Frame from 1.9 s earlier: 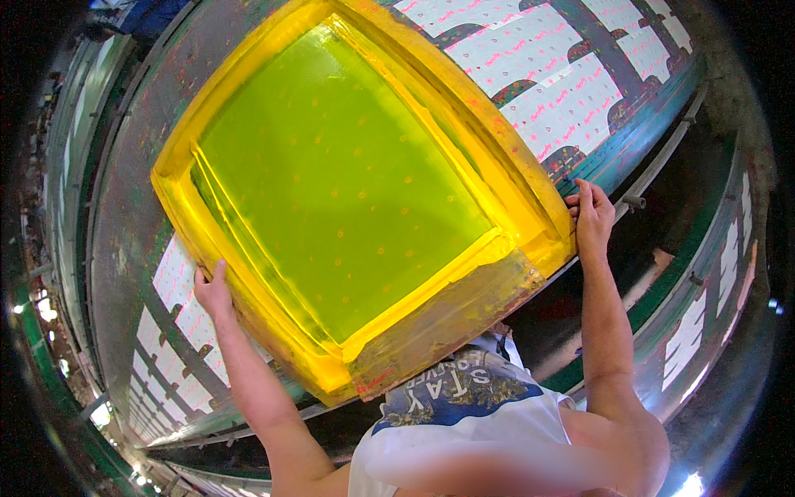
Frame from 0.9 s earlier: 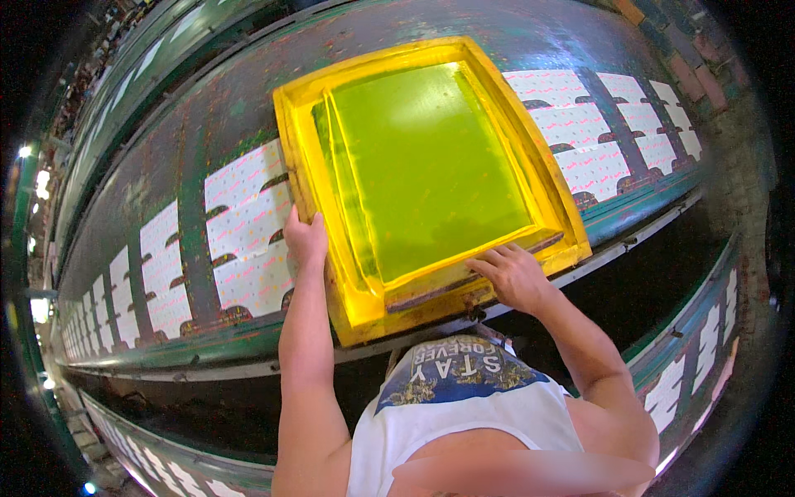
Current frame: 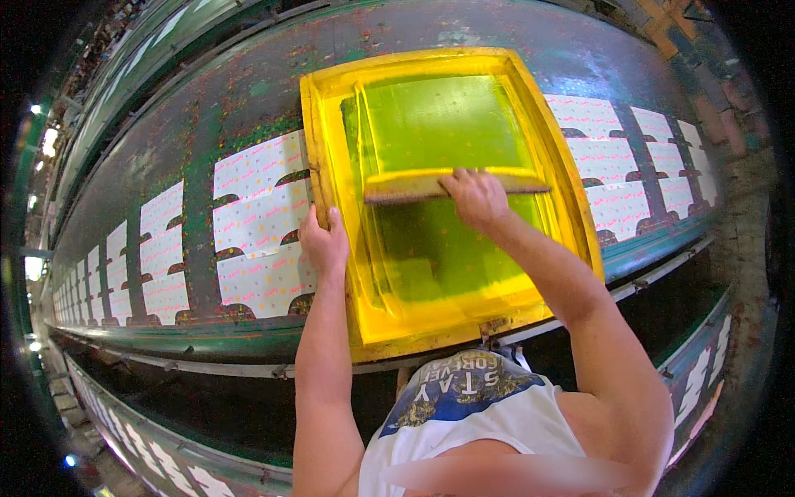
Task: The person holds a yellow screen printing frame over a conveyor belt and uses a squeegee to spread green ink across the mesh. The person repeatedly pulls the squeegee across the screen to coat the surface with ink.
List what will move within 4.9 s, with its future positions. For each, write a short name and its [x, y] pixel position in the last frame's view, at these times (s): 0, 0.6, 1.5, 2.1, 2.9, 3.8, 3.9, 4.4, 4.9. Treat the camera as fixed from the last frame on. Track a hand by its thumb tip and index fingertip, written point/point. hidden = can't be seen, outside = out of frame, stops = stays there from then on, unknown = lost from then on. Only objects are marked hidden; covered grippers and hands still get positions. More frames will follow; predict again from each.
yellow screen printing frame: [441, 196] [438, 187] [443, 198] [450, 193] [457, 188] [503, 175] [522, 170] [588, 166] [600, 169]
wooden squeegee: [457, 185] [432, 72] [477, 220] [488, 305] [482, 314] [528, 303] [547, 294] [617, 274] [628, 271]
left hand: [332, 210]/[312, 208] [328, 222]/[308, 220] [334, 213]/[307, 204] [329, 208]/[301, 200] [316, 212]/[296, 226] [338, 208]/[329, 202] [362, 202]/[352, 197] [487, 189]/[476, 183] [505, 187]/[494, 181]
right hand: [462, 193]/[447, 184] [436, 74]/[420, 66] [484, 220]/[469, 214] [478, 327]/[477, 300] [565, 232]/[577, 199] [604, 204]/[606, 178] [615, 201]/[617, 177] [652, 203]/[654, 183] [658, 205]/[661, 184]

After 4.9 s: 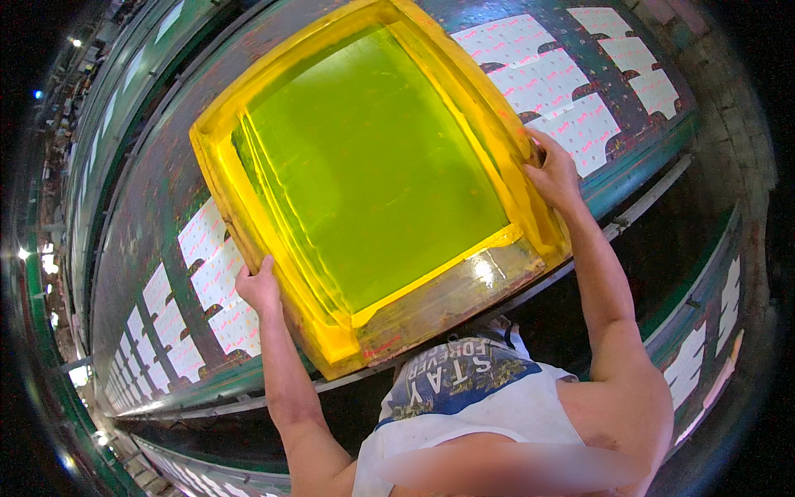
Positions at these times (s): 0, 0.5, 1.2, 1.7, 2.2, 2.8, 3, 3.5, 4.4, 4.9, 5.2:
wooden squeegee: [452, 299] [450, 301] [450, 303] [444, 305] [439, 275] [440, 274] [417, 261] [348, 139] [332, 86] [392, 193] [429, 267]
left hand: [267, 258]/[260, 254] [265, 254]/[252, 247] [249, 225]/[240, 221] [257, 234]/[250, 235] [284, 232]/[273, 234] [279, 223]/[273, 229] [275, 226]/[274, 230] [271, 244]/[267, 244] [271, 250]/[262, 253] [281, 241]/[259, 240] [282, 238]/[258, 236]
right hand: [528, 165]/[527, 129] [566, 191]/[566, 175] [608, 206]/[597, 200] [560, 218]/[559, 213] [476, 277]/[452, 270] [450, 285]/[429, 274] [430, 269]/[409, 264] [351, 142]/[343, 141] [334, 88]/[327, 85] [395, 195]/[386, 194] [431, 269]/[420, 266]

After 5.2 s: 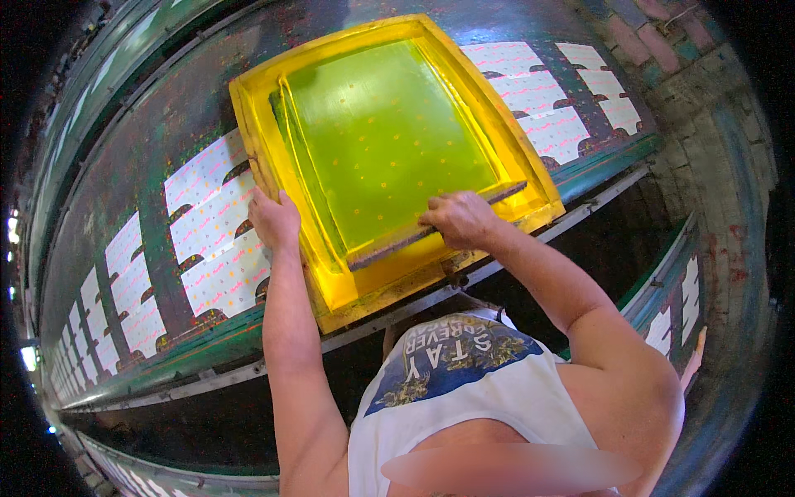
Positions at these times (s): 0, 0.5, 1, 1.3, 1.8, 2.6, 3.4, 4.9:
yellow screen printing frame: [385, 159] [383, 151] [388, 146] [384, 149] [384, 149] [478, 110] [524, 105] [512, 117]
wooden squeegee: [439, 225] [442, 250] [438, 253] [437, 259] [441, 263] [527, 214] [573, 196] [567, 201]
left hand: [282, 193]/[255, 188] [279, 191]/[263, 204] [272, 195]/[258, 214] [276, 199]/[261, 214] [279, 209]/[267, 213] [345, 156]/[333, 158] [423, 135]/[409, 135] [400, 123]/[382, 111]
right hand: [440, 227]/[429, 224] [458, 272]/[443, 245] [521, 165]/[519, 138] [512, 161]/[514, 127] [516, 153]/[513, 126] [568, 125]/[562, 105] [594, 128]/[591, 107] [617, 158]/[612, 158]

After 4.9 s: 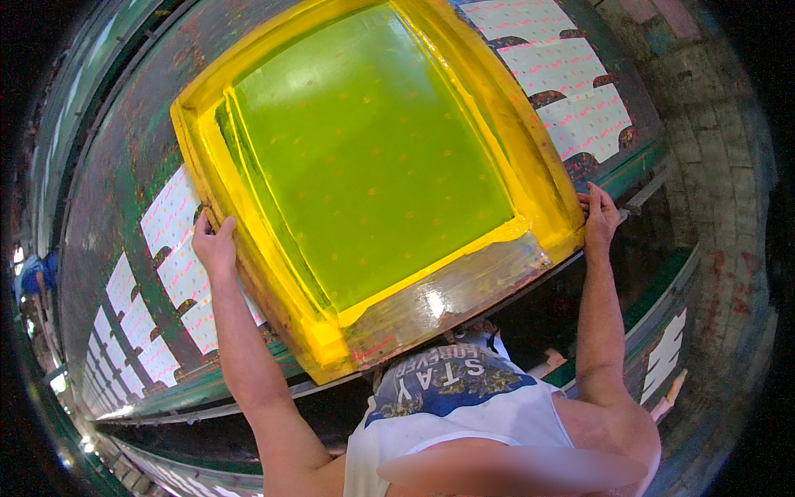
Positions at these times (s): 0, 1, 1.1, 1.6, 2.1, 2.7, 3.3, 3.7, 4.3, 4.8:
yellow screen printing frame: [369, 168] [370, 159] [371, 159] [369, 160] [352, 171] [349, 174] [345, 165] [349, 166] [350, 176] [364, 184]
wooden squeegee: [450, 299] [441, 300] [440, 301] [448, 295] [443, 273] [397, 229] [314, 41] [308, 24] [370, 136] [438, 282]
left hand: [228, 219]/[212, 206] [216, 232]/[202, 214] [217, 230]/[203, 212] [255, 257]/[231, 244] [266, 246]/[233, 235] [267, 250]/[234, 244] [259, 262]/[231, 258] [256, 267]/[230, 264] [253, 254]/[230, 251] [256, 246]/[227, 242]
right hand: [592, 188]/[586, 182] [575, 194]/[571, 189] [574, 193]/[570, 187] [504, 297]/[487, 287] [456, 285]/[431, 273] [412, 233]/[384, 225] [317, 40]/[296, 41] [311, 30]/[303, 29] [369, 140]/[360, 139] [437, 288]/[425, 280]

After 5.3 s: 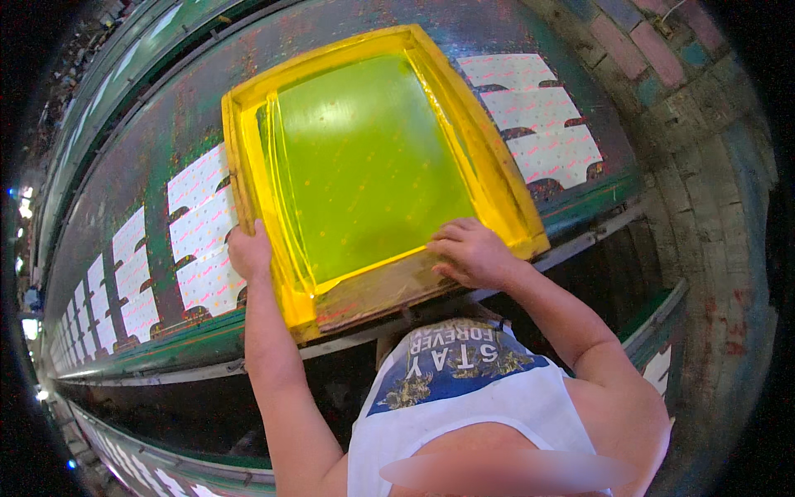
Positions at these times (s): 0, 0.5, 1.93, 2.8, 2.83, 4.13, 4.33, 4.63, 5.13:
yellow screen printing frame: [373, 174] [373, 168] [376, 159] [380, 159] [381, 158] [387, 164] stops
wooden squeegee: [407, 285] [410, 286] [420, 282] [426, 277] [427, 278] [425, 281] [426, 282] [427, 284] [422, 276]
left hand: [259, 221]/[245, 230] [252, 223]/[241, 238] [268, 227]/[260, 225] [276, 225]/[270, 222] [276, 223]/[270, 221] [265, 187]/[256, 176] [265, 187]/[258, 176] [267, 186]/[260, 176] [269, 179]/[256, 173]
right hand: [442, 270]/[435, 245] [498, 186]/[501, 150] [517, 164]/[516, 134] [523, 164]/[523, 132] [523, 164]/[523, 132] [587, 217]/[582, 214] [583, 217]/[578, 215] [571, 210]/[570, 206] [451, 287]/[437, 274]

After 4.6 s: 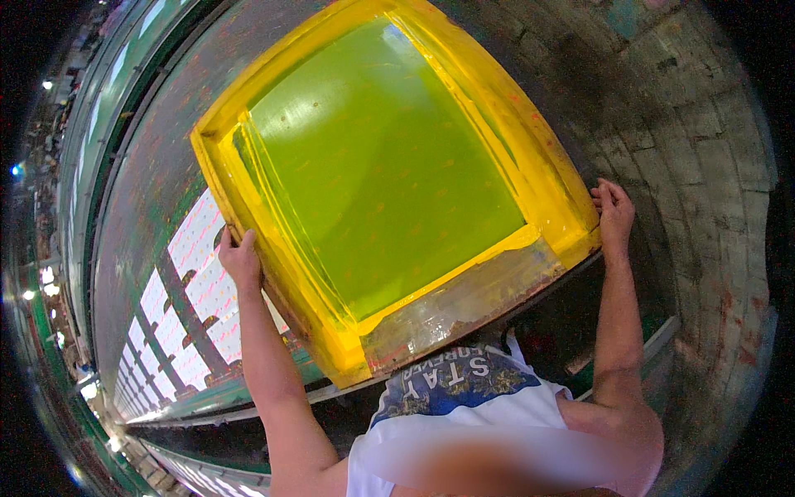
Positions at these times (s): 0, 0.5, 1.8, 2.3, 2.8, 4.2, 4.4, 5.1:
yellow screen printing frame: [385, 178] [384, 175] [372, 187] [364, 180] [365, 185] [379, 169] [388, 172] [386, 169]
wooden squeegee: [463, 308] [459, 307] [372, 150] [311, 55] [322, 73] [456, 304] stops
left hand: [250, 231]/[239, 221] [250, 223]/[235, 220] [273, 245]/[243, 240] [273, 258]/[244, 252] [273, 259]/[244, 251] [273, 262]/[262, 275] [271, 266]/[263, 283] [274, 273]/[266, 281]
right hand: [602, 183]/[600, 178] [493, 311]/[475, 301] [385, 160]/[358, 153] [313, 60]/[296, 58] [325, 73]/[313, 74] [511, 245]/[501, 214] [540, 177]/[539, 137] [540, 150]/[529, 127]

